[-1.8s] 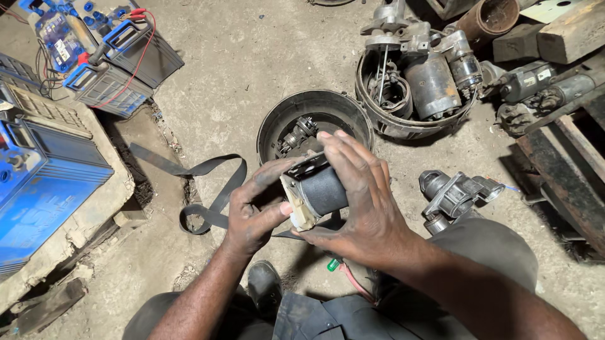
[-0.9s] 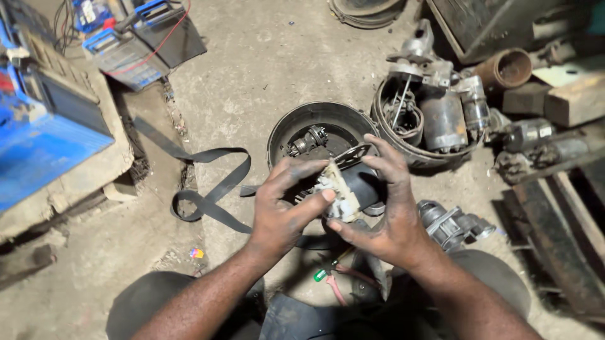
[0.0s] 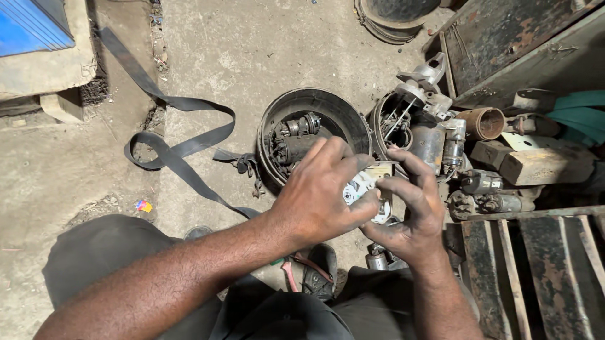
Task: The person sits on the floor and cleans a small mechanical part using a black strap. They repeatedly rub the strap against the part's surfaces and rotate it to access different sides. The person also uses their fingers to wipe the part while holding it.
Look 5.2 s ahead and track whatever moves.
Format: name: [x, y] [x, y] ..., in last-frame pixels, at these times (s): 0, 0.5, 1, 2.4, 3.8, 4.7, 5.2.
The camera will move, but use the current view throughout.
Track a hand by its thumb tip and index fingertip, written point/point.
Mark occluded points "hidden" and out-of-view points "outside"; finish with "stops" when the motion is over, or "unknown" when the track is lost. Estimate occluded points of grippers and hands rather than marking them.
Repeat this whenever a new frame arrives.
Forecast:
seat belt retractor with white plastic gear: [369, 191] [373, 188] [380, 181] [380, 186] [392, 186] [394, 188] [397, 190]
left hand: [368, 200]/[364, 162] [374, 188]/[363, 154] [369, 212]/[374, 156] [368, 216]/[377, 163] [379, 218]/[393, 158] [383, 222]/[397, 162] [379, 223]/[402, 165]
right hand: [360, 214]/[382, 180] [364, 209]/[385, 173] [378, 207]/[410, 174] [376, 207]/[392, 170] [408, 209]/[414, 171] [411, 192]/[428, 173] [413, 187]/[438, 173]

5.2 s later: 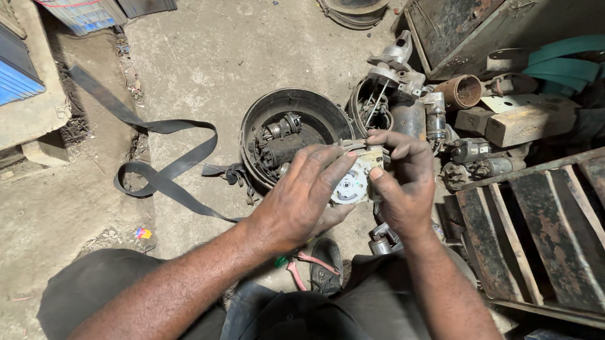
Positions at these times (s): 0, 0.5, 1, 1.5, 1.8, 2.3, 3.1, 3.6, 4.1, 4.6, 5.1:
seat belt retractor with white plastic gear: [357, 177] [352, 177] [351, 180] [347, 178] [346, 178] [347, 177] [346, 177] [346, 176] [344, 175] [350, 177] [420, 232]
left hand: [349, 212]/[352, 153] [350, 208]/[347, 153] [347, 217]/[346, 157] [338, 221]/[340, 141] [334, 218]/[337, 143] [330, 214]/[334, 151] [330, 211]/[331, 144] [329, 209]/[333, 145] [347, 207]/[324, 154] [351, 207]/[334, 160] [405, 267]/[403, 207]
right hand: [373, 171]/[396, 153] [374, 165]/[363, 137] [373, 169]/[365, 144] [372, 171]/[365, 145] [369, 171]/[365, 145] [372, 174]/[362, 136] [368, 171]/[363, 144] [368, 170]/[362, 142] [367, 167]/[364, 142] [370, 166]/[364, 144] [443, 225]/[442, 205]

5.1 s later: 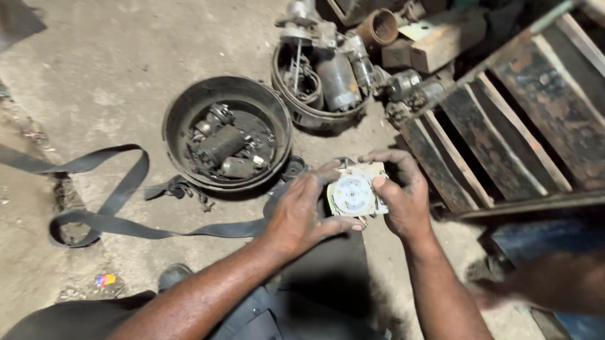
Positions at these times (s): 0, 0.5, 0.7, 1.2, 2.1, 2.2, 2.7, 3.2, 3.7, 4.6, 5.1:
seat belt retractor with white plastic gear: [357, 191] [364, 181] [368, 180] [358, 183] [359, 177] [361, 177] [361, 178] [360, 180] stops
long black strap: [102, 220] [116, 218] [116, 216] [119, 220] [120, 220] [111, 217] stops
left hand: [353, 229]/[334, 173] [319, 195]/[331, 156] [314, 188]/[323, 179] [297, 181]/[299, 175] [359, 197]/[333, 175] [368, 198]/[337, 176] [360, 201]/[347, 163] [360, 202]/[341, 169] [362, 208]/[345, 164] stops
right hand: [375, 178]/[373, 157] [383, 170]/[384, 151] [389, 169]/[384, 149] [375, 171]/[370, 151] [374, 165]/[370, 145] [373, 166]/[369, 145] [374, 166]/[370, 146] [374, 184]/[365, 148] [366, 187]/[365, 149] [366, 176]/[368, 151] [363, 171]/[368, 151]

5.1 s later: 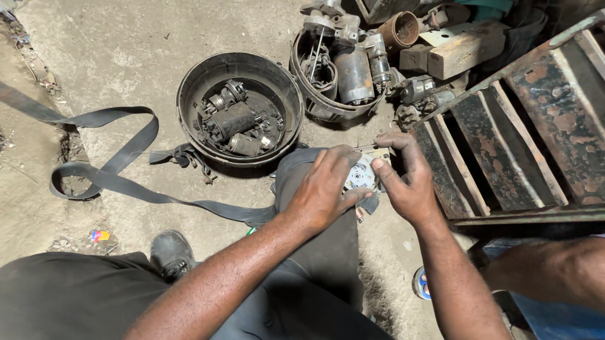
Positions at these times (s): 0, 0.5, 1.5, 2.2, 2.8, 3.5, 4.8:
seat belt retractor with white plastic gear: [366, 172] [365, 171] [365, 171] [362, 167] [368, 167] [368, 164] [372, 160]
left hand: [368, 196]/[357, 153] [367, 194]/[368, 160] [360, 201]/[365, 159] [329, 162]/[338, 149] [315, 152]/[326, 149] [320, 150]/[331, 148] [311, 163]/[322, 155]
right hand: [374, 162]/[381, 144] [378, 174]/[377, 141] [377, 181]/[387, 136] [383, 171]/[378, 130] [387, 163]/[380, 133] [387, 159]/[379, 133] [393, 153]/[379, 125]

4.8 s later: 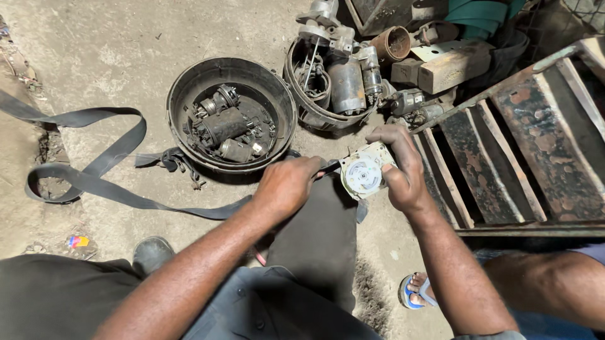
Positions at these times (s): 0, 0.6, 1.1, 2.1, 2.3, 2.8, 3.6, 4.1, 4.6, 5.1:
seat belt retractor with white plastic gear: [366, 172] [354, 177] [348, 173] [338, 160] [307, 155] [258, 194] [233, 174] [246, 170] [330, 103] [297, 144]
left hand: [307, 173]/[317, 165] [358, 175]/[355, 157] [349, 168]/[351, 144] [336, 143]/[336, 125] [303, 140]/[305, 122] [251, 177]/[248, 156] [239, 185]/[229, 178] [250, 184]/[236, 177] [247, 186]/[243, 161] [220, 204]/[196, 126]
right hand: [386, 166]/[373, 138] [362, 172]/[373, 111] [345, 200]/[357, 127] [336, 172]/[337, 116] [343, 140]/[311, 104] [261, 221]/[242, 160] [247, 153]/[219, 134] [263, 141]/[226, 131] [331, 106]/[314, 72] [332, 132]/[309, 100]

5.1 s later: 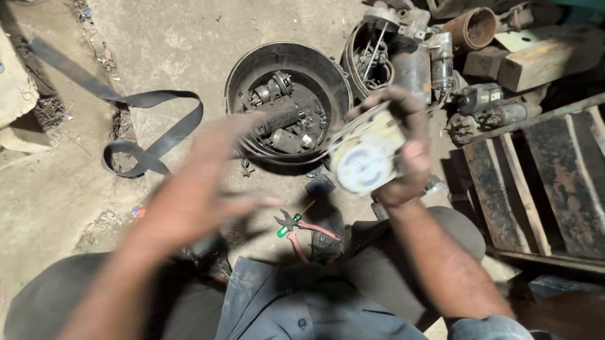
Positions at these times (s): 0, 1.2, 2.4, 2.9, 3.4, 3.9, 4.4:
seat belt retractor with white plastic gear: [367, 153] [305, 168] [303, 174] [303, 176] [302, 177] [299, 185] [304, 176]
left hand: [272, 207]/[255, 119] [308, 205]/[284, 142] [290, 198]/[289, 161] [288, 195]/[290, 165] [288, 198]/[289, 168] [297, 196]/[283, 170] [312, 206]/[291, 152]
right hand: [416, 145]/[388, 100] [315, 187]/[313, 114] [293, 205]/[320, 143] [293, 200]/[318, 156] [294, 204]/[319, 159] [297, 215]/[324, 148] [305, 210]/[340, 131]

